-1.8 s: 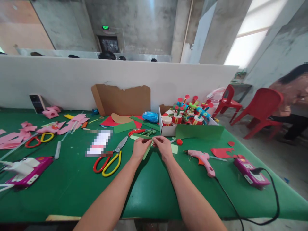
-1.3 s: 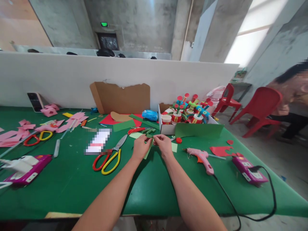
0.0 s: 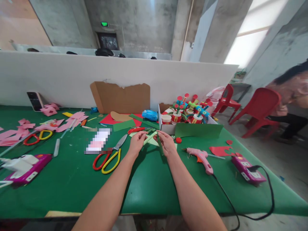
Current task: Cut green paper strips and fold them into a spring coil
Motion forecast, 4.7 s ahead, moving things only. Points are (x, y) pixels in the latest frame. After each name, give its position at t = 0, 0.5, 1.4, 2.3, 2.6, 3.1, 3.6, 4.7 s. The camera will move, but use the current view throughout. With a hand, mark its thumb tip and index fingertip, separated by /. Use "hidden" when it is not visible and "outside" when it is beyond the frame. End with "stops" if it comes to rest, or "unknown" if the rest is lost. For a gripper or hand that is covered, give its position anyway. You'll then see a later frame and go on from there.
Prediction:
left hand: (147, 132)/(148, 132) (155, 139)/(154, 136) (153, 135)/(154, 135) (152, 135)/(149, 137) (152, 135)/(149, 138) (151, 135)/(149, 138) (151, 134)/(149, 138) (153, 137)/(150, 137)
right hand: (157, 131)/(157, 131) (156, 132)/(158, 131) (153, 134)/(156, 133) (151, 135)/(153, 136) (151, 134)/(153, 136) (149, 137)/(151, 138) (151, 135)/(153, 137) (152, 135)/(154, 137)

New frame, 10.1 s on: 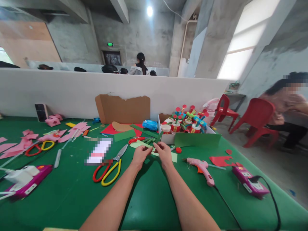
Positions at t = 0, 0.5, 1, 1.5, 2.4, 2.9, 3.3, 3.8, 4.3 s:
light and dark green paper strip coil: (153, 147) (152, 146) (153, 144) (151, 145) (163, 139) (163, 140) (161, 141) (157, 144) (156, 144)
left hand: (154, 147)/(151, 150) (151, 144)/(148, 147) (150, 143)/(147, 147) (151, 145)/(149, 149) (145, 156)/(150, 155) (142, 172)/(150, 173) (156, 181)/(168, 181) outside (141, 180)/(142, 167)
right hand: (154, 142)/(155, 145) (155, 142)/(155, 144) (158, 139)/(158, 148) (150, 146)/(151, 145) (163, 138)/(166, 140) (162, 139)/(164, 141) (160, 140)/(162, 142) (156, 143)/(159, 144) (155, 143)/(157, 145)

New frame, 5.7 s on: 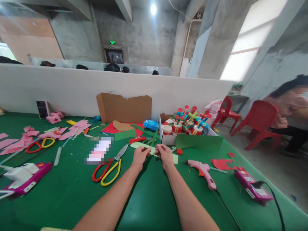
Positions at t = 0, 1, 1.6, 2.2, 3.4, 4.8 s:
right hand: (156, 143)/(156, 147) (151, 146)/(154, 147) (151, 148)/(153, 150) (150, 150)/(150, 150) (151, 147)/(154, 149) (152, 146)/(153, 147)

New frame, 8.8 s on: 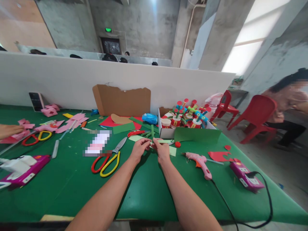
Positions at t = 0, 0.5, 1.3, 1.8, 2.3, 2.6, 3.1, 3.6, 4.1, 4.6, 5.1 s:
left hand: (152, 141)/(151, 142) (154, 142)/(152, 143) (151, 140)/(149, 142) (152, 140)/(150, 142) (151, 142)/(150, 142) (154, 143)/(152, 142) (152, 140)/(150, 142) (151, 140)/(149, 141) (146, 137)/(144, 136) (148, 140)/(147, 139) (148, 140)/(147, 138)

